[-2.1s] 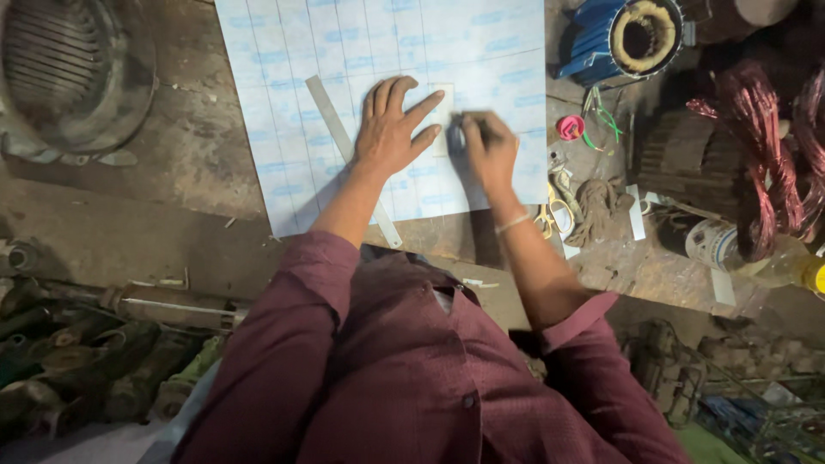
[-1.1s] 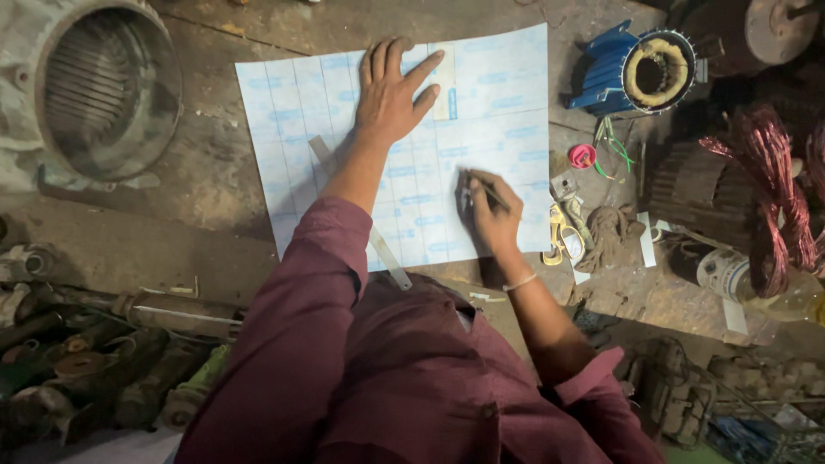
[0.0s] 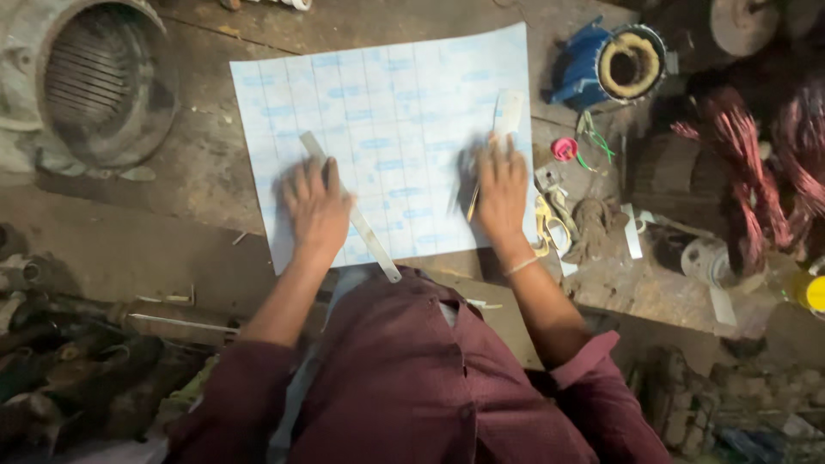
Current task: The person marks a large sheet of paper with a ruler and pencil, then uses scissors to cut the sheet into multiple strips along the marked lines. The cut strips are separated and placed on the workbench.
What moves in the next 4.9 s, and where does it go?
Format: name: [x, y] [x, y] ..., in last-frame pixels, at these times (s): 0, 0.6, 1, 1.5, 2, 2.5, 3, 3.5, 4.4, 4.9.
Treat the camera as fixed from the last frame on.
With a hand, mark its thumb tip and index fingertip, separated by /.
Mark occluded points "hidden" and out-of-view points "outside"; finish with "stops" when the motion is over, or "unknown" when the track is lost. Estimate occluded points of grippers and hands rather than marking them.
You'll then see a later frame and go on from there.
steel ruler: [352, 210] [440, 130] [439, 127] [441, 131] [441, 129] [438, 132] [434, 132] [432, 131] [444, 142] [449, 205]
pencil: [477, 188] [470, 216] [469, 215] [471, 216] [470, 214] [481, 158] [463, 165] [468, 103] [494, 247] [487, 278]
small paper template strip: [507, 121] [489, 125] [489, 125] [489, 125] [489, 125] [489, 125] [489, 125] [489, 125] [489, 125] hidden
left hand: [355, 196]/[331, 157] [444, 145]/[433, 86] [434, 163]/[429, 81] [433, 163]/[431, 81] [434, 162]/[430, 80] [433, 162]/[428, 82] [431, 164]/[427, 82] [430, 166]/[424, 83] [438, 171]/[435, 91] [446, 231]/[437, 154]
right hand: [478, 179]/[481, 146] [450, 214]/[461, 194] [453, 209]/[463, 192] [454, 210]/[465, 193] [453, 210]/[463, 194] [473, 161]/[474, 154] [445, 158]/[453, 160] [449, 103]/[450, 96] [487, 238]/[488, 222] [461, 282]/[477, 254]

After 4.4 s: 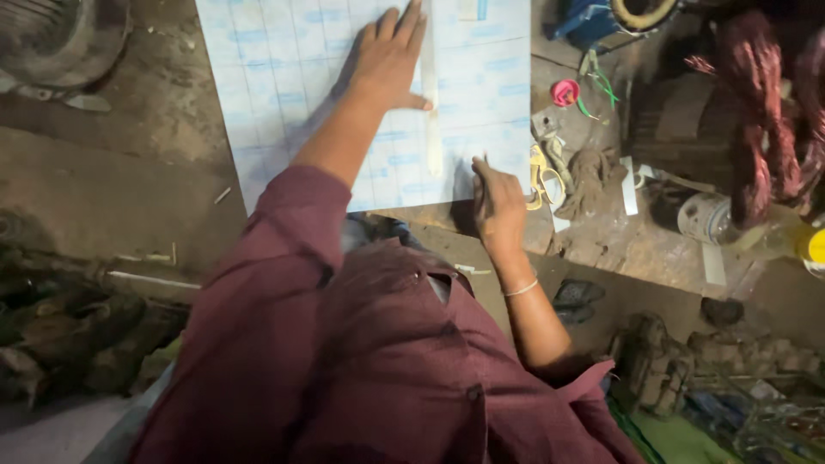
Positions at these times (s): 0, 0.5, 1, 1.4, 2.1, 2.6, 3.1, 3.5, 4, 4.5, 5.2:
steel ruler: [431, 77] [437, 148] [437, 148] [436, 147] [436, 146] [431, 153] [428, 156] [432, 151] [411, 151] stops
pencil: [483, 189] [476, 225] [475, 225] [474, 225] [475, 224] [462, 191] [451, 154] [467, 239] [486, 207] [478, 207] [470, 213]
left hand: [425, 113]/[420, 18] [433, 178]/[422, 90] [431, 179]/[422, 92] [430, 178]/[423, 91] [432, 177]/[422, 91] [428, 180]/[419, 95] [427, 179]/[419, 93] [428, 176]/[419, 89] [277, 160]/[265, 134] [263, 165]/[244, 152] [309, 177]/[324, 164]
right hand: [476, 180]/[477, 162] [448, 230]/[466, 200] [446, 232]/[465, 201] [446, 230]/[465, 202] [449, 230]/[466, 201] [449, 186]/[451, 176] [443, 148]/[441, 134] [455, 237]/[453, 223] [480, 198]/[480, 180] [471, 196]/[468, 178] [464, 202]/[462, 184]

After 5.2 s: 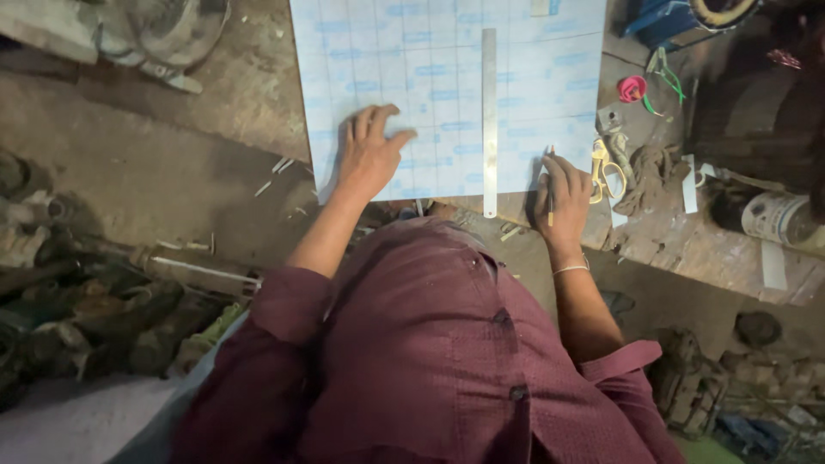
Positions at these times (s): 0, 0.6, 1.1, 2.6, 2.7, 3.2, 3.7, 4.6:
large white paper sheet with blue print: [451, 80] [447, 80] [445, 81] [418, 72] stops
steel ruler: [490, 125] [490, 125] [494, 122] [421, 91] [399, 93] [375, 100] stops
pencil: [552, 188] [558, 188] [554, 185] [523, 17] [524, 30] [522, 222] [554, 224] [542, 206]
small paper template strip: [545, 5] [545, 5] [545, 5] outside outside [517, 178] [518, 204] hidden
left hand: [392, 145]/[408, 132] [438, 156]/[467, 146] [468, 160]/[496, 146] [439, 133]/[445, 101] [443, 140]/[446, 115] [479, 167]/[488, 142] [487, 206]/[495, 178] unknown
right hand: [545, 178]/[546, 158] [552, 183]/[554, 158] [549, 179]/[553, 156] [525, 13]/outside [527, 21]/outside [516, 219]/[504, 200] [538, 214]/[538, 195] [530, 199]/[531, 190]

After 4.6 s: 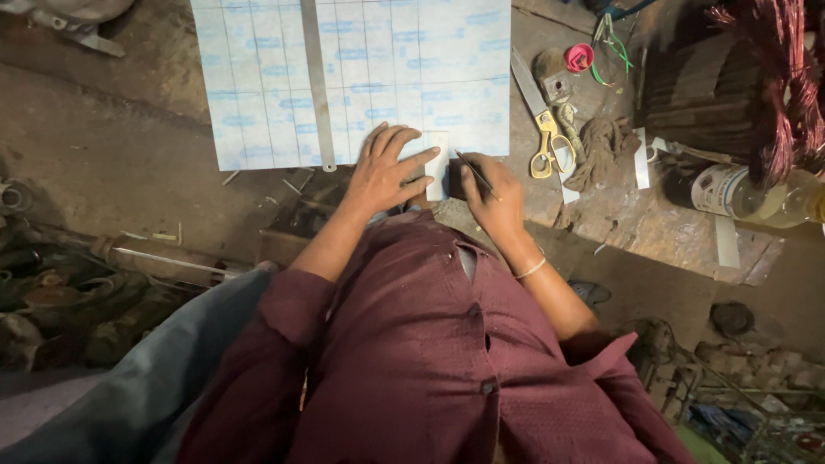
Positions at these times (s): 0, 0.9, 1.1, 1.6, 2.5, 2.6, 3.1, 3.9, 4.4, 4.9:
pencil: [478, 175] [494, 158] [503, 154] [501, 128] [465, 41] [478, 32] [479, 47] [490, 61] [487, 23] outside
small paper template strip: hidden [435, 158] [436, 109] [435, 47] [435, 41] [436, 42] [433, 39] outside stops
right hand: [465, 169]/[467, 158] [476, 147]/[471, 137] [475, 126]/[475, 125] [475, 107]/[479, 104] [452, 30]/[452, 21] [456, 19]/[457, 12] [459, 31]/[459, 32] [464, 38]/[465, 39] [468, 5]/[470, 2] outside

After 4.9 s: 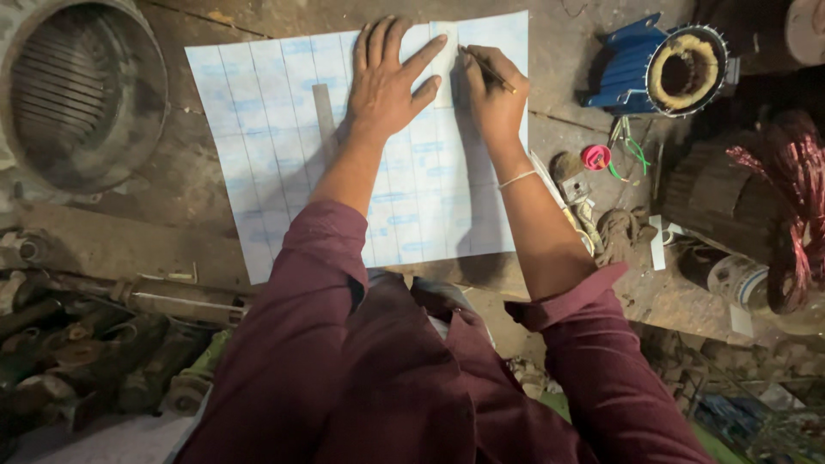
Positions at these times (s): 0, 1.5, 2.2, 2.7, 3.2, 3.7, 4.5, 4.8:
steel ruler: [331, 157] [447, 94] [445, 101] [445, 103] [445, 105] [447, 108] [451, 111] [452, 162]
pencil: [487, 70] [475, 241] [474, 237] [476, 240] [486, 245] [483, 169] [492, 224] [501, 291]
small paper template strip: [445, 64] [548, 146] stops
left hand: [437, 76]/[443, 31] [457, 146]/[450, 62] [447, 161]/[448, 62] [448, 160]/[448, 62] [446, 159]/[447, 62] [445, 161]/[445, 64] [449, 158]/[448, 61] [448, 214]/[448, 126]
right hand: [470, 52]/[472, 44] [464, 235]/[460, 217] [466, 233]/[459, 214] [465, 233]/[460, 217] [471, 233]/[468, 217] [474, 166]/[475, 153] [485, 224]/[482, 208] [485, 280]/[494, 257]

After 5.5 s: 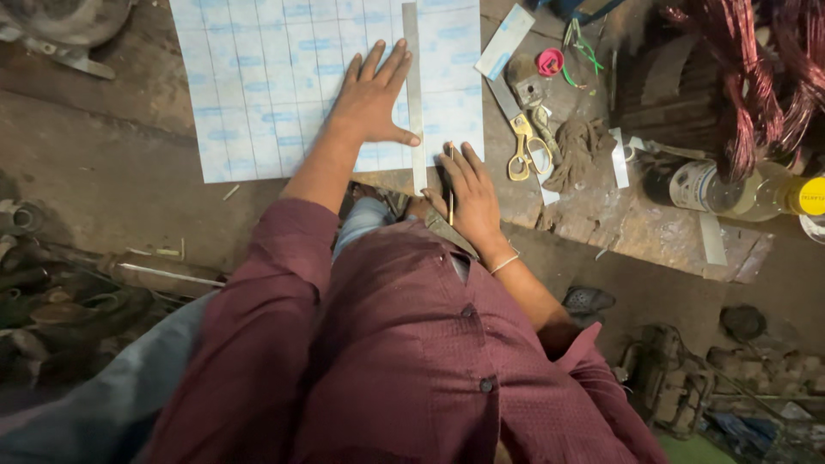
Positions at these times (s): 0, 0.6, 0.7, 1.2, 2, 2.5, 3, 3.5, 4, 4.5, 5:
steel ruler: [415, 101] [413, 99] [413, 103] [408, 104] [401, 95] [319, 73] [320, 98] stops
pencil: [450, 189] [449, 185] [457, 193] [443, 149] [438, 114] [491, 98] [456, 223] [486, 221] [490, 218] [481, 203] [477, 184]
small paper template strip: [505, 41] [505, 41] [505, 41] [505, 41] [505, 41] [512, 38] [440, 178] [442, 185] [444, 182] stops
left hand: [412, 150]/[406, 55] [413, 150]/[403, 54] [413, 150]/[403, 54] [413, 150]/[404, 57] [413, 148]/[405, 54] [390, 110]/[391, 69] [425, 168]/[436, 143] [439, 184]/[442, 158] stops
right hand: [428, 192]/[443, 155] [429, 191]/[442, 156] [441, 182]/[440, 157] [433, 145]/[433, 135] [427, 108]/[428, 104] [496, 87]/[494, 63] [452, 226]/[440, 210] [470, 210]/[471, 194] [477, 210]/[479, 190] [470, 196]/[477, 184] [463, 179]/[464, 169]

